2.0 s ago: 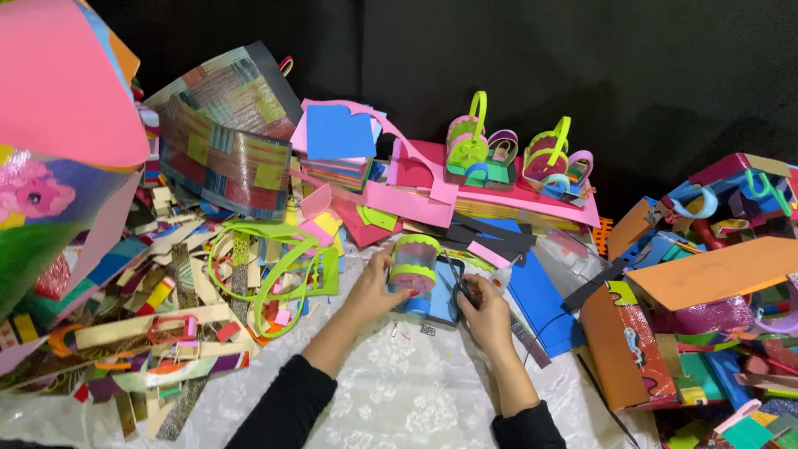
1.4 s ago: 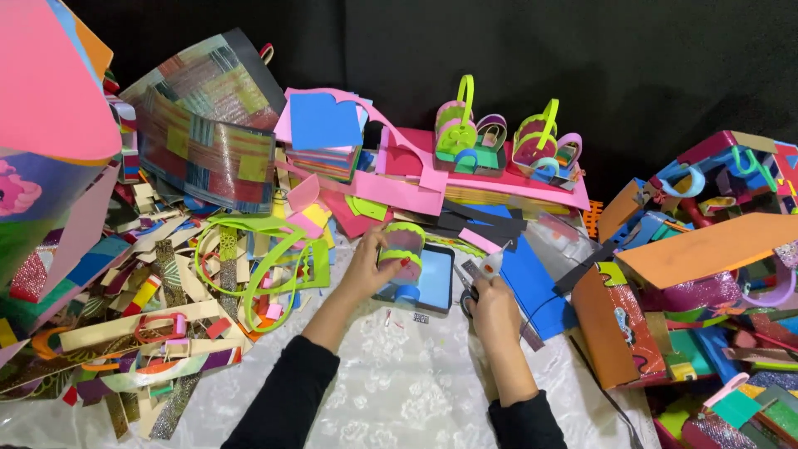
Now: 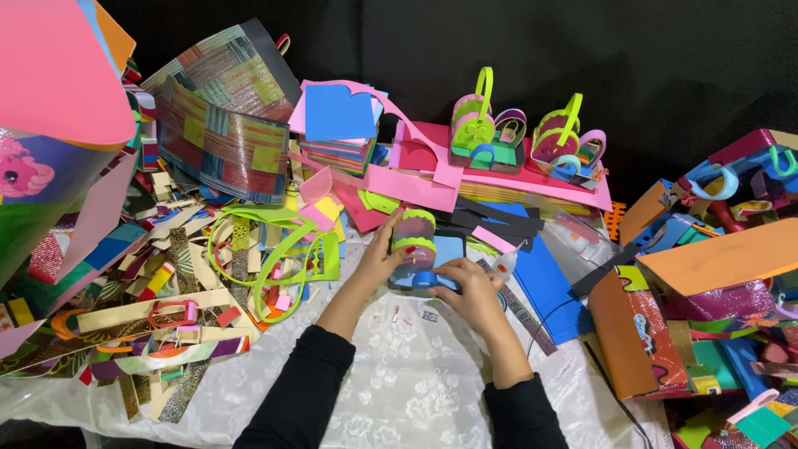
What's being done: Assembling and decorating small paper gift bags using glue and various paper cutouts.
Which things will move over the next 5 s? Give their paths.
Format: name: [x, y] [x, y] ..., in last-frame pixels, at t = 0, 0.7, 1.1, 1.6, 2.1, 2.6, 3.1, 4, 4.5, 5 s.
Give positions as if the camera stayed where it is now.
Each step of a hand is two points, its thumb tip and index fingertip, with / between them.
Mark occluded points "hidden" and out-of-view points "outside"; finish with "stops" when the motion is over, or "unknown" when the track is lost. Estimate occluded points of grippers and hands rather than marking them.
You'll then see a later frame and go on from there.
blue foam tray basket with pink and green cylinder: [423, 256] [426, 248] [426, 247] [426, 241] stops
left hand: [413, 247]/[402, 213] [413, 284]/[417, 266] [415, 289]/[421, 258] [405, 278]/[411, 255] [410, 270]/[414, 260] [411, 279]/[417, 262] [410, 279]/[418, 260] [415, 277]/[422, 257] [413, 277]/[419, 255] [412, 278]/[416, 262]
right hand: [431, 293]/[431, 273] [436, 284]/[436, 266] [439, 285]/[435, 265] [439, 277]/[436, 261] [447, 264]/[441, 252] [451, 279]/[447, 261] [449, 272]/[443, 270] [444, 273]/[443, 270] [441, 274]/[428, 265] [439, 277]/[437, 259]

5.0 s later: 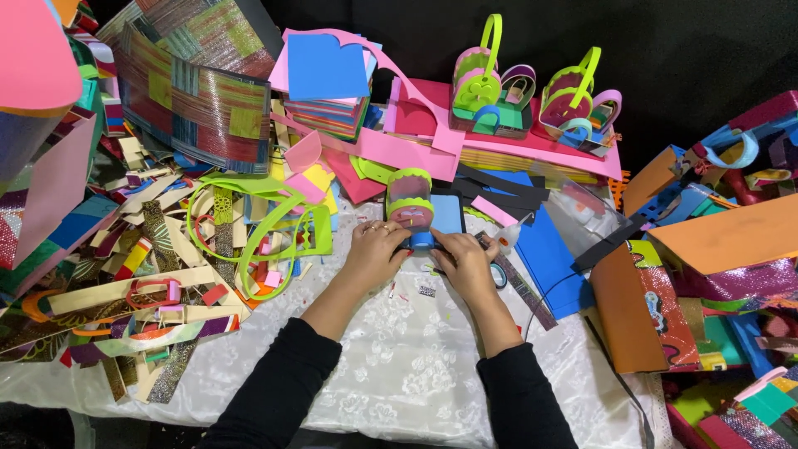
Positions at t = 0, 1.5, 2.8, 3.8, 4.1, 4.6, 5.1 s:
left hand: [406, 253]/[410, 235] [409, 247]/[396, 219] [388, 223]/[378, 199] [405, 241]/[369, 194] [403, 244]/[371, 200] [403, 259]/[392, 231] [406, 250]/[403, 232]
right hand: [434, 252]/[432, 234] [458, 233]/[468, 220] [463, 233]/[462, 220] [455, 233]/[459, 221] [432, 239]/[441, 223] [429, 254]/[431, 234] [431, 250]/[430, 235]

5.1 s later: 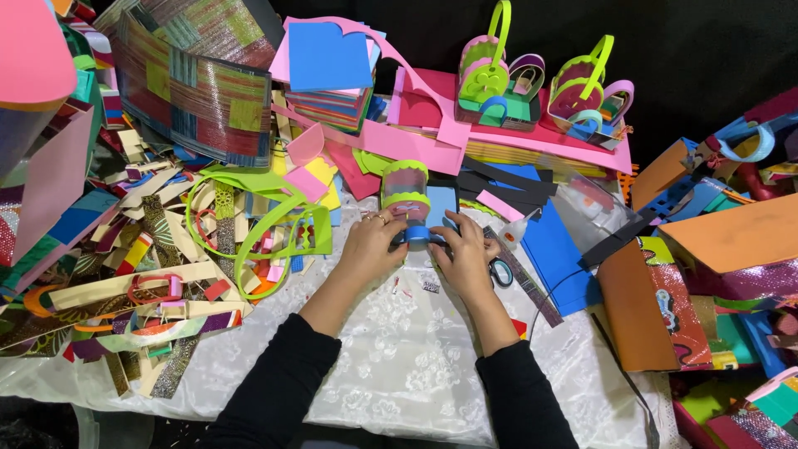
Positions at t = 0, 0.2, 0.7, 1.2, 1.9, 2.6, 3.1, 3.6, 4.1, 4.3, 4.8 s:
pink foam sheet with cutouts: [414, 143] [414, 143] [414, 143] [414, 143] [414, 143] [404, 122] [401, 129] [310, 120] [291, 136] [290, 136] [308, 151]
left hand: [408, 247]/[406, 228] [407, 248]/[404, 230] [405, 246]/[419, 223] [404, 248]/[415, 222] [408, 248]/[404, 228] [381, 213]/[377, 211] [383, 160]/[376, 130] [269, 121]/[256, 105] [251, 134]/[236, 119] [250, 136]/[235, 122] [286, 150]/[274, 136]
right hand: [434, 247]/[433, 231] [434, 245]/[433, 230] [433, 246]/[433, 233] [432, 248]/[433, 235] [435, 231]/[440, 219] [455, 145]/[457, 133] [442, 163]/[445, 149] [451, 137]/[448, 119] [470, 134]/[470, 108] [446, 137]/[450, 130] [454, 218]/[457, 200]

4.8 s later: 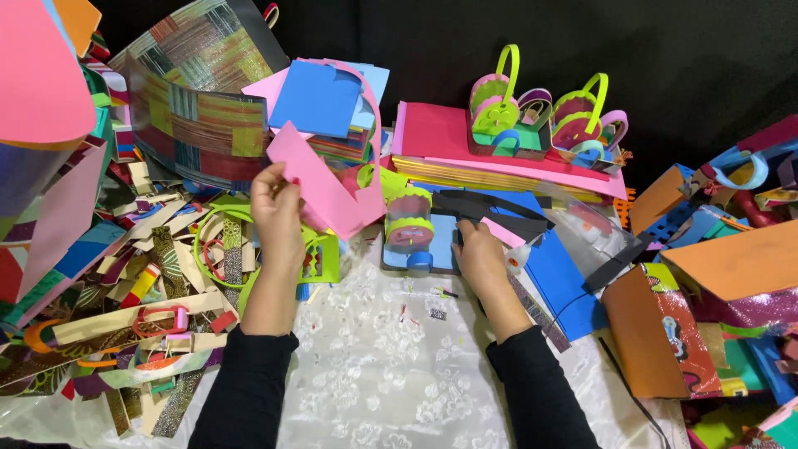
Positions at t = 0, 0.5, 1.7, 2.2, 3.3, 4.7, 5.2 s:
pink foam sheet with cutouts: [317, 183] [353, 162] [262, 97] [247, 93] [275, 120] stops
left hand: [296, 183]/[284, 169] [338, 177]/[344, 151] [286, 151]/[298, 92] [279, 147]/[309, 90] [306, 215]/[309, 186] [298, 188]/[299, 171] [292, 154]/[310, 121]
right hand: [459, 246]/[460, 227] [470, 262]/[467, 247] [467, 258]/[463, 244] stops

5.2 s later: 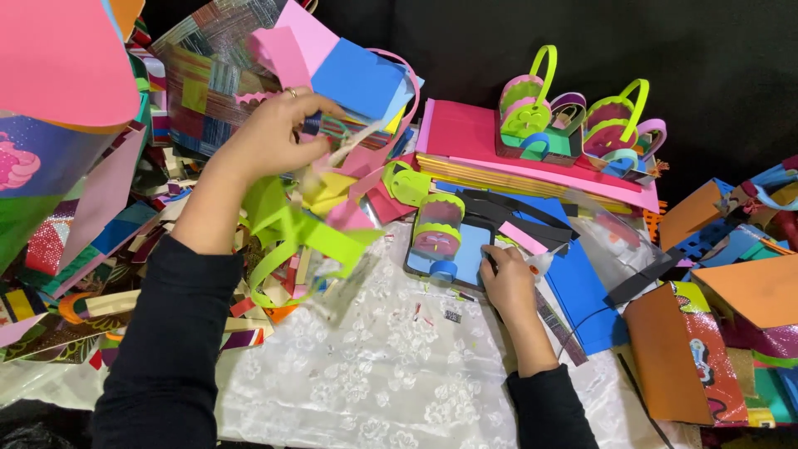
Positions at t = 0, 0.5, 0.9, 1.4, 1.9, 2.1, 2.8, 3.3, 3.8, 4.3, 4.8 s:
lime green foam sheet with cutouts: [303, 237] [349, 283] [349, 283] [349, 283] [349, 283] [349, 283] [325, 284] [313, 289] [308, 162] [290, 141] [246, 81]
striped strip with beige backing: [349, 147] [412, 141] [451, 192] [493, 228] [472, 224] [477, 222] [501, 253] stops
left hand: [324, 145]/[343, 113] [393, 165]/[399, 124] [430, 212]/[420, 168] [470, 244]/[472, 202] [447, 244]/[459, 218] [442, 231]/[452, 211] [398, 287]/[386, 243] [343, 318]/[353, 291] [283, 105]/[289, 30] [184, 70]/outside [287, 68]/[249, 35]
right hand: [486, 260]/[484, 249] [486, 260]/[485, 250] [520, 236]/[508, 221] [474, 257]/[480, 250] [491, 251]/[495, 243] [497, 245]/[499, 231] [493, 245]/[489, 235] [505, 250]/[497, 232] [504, 248]/[493, 236] [499, 252]/[487, 241] [499, 249]/[487, 239]

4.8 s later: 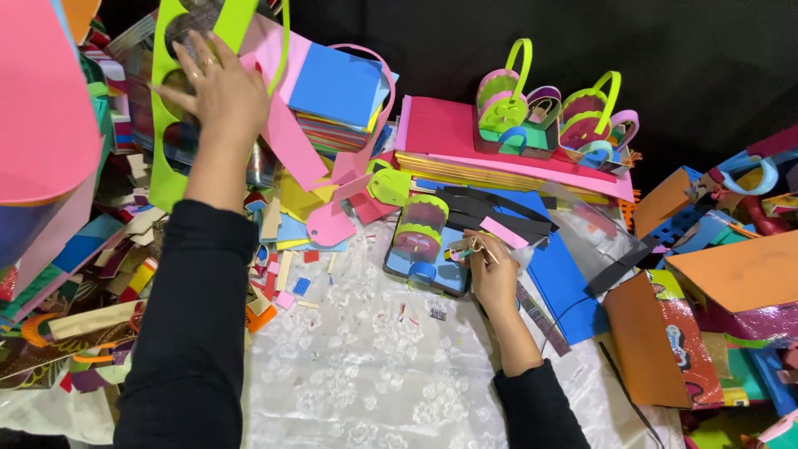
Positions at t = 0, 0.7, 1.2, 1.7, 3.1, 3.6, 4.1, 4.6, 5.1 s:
blue foam tray basket with pink and green cylinder: [428, 246] [430, 249] [424, 245] [425, 245] [442, 254] stops
lime green foam sheet with cutouts: [206, 81] [224, 108] stops
striped strip with beige backing: [475, 244] [486, 238] [481, 243] [478, 247] [455, 221] [456, 226] stops
left hand: [250, 67]/[208, 33] [419, 266]/[435, 198] [403, 244]/[418, 187] [402, 247]/[414, 206] [438, 225]/[448, 208] [440, 230]/[447, 221] [442, 229]/[441, 223] [446, 227]/[468, 217] [440, 220]/[459, 214]
right hand: [478, 244]/[465, 234] [488, 247]/[483, 228] [476, 249]/[470, 230] [474, 247]/[468, 232] [481, 239]/[481, 212] [466, 243]/[467, 223] stops

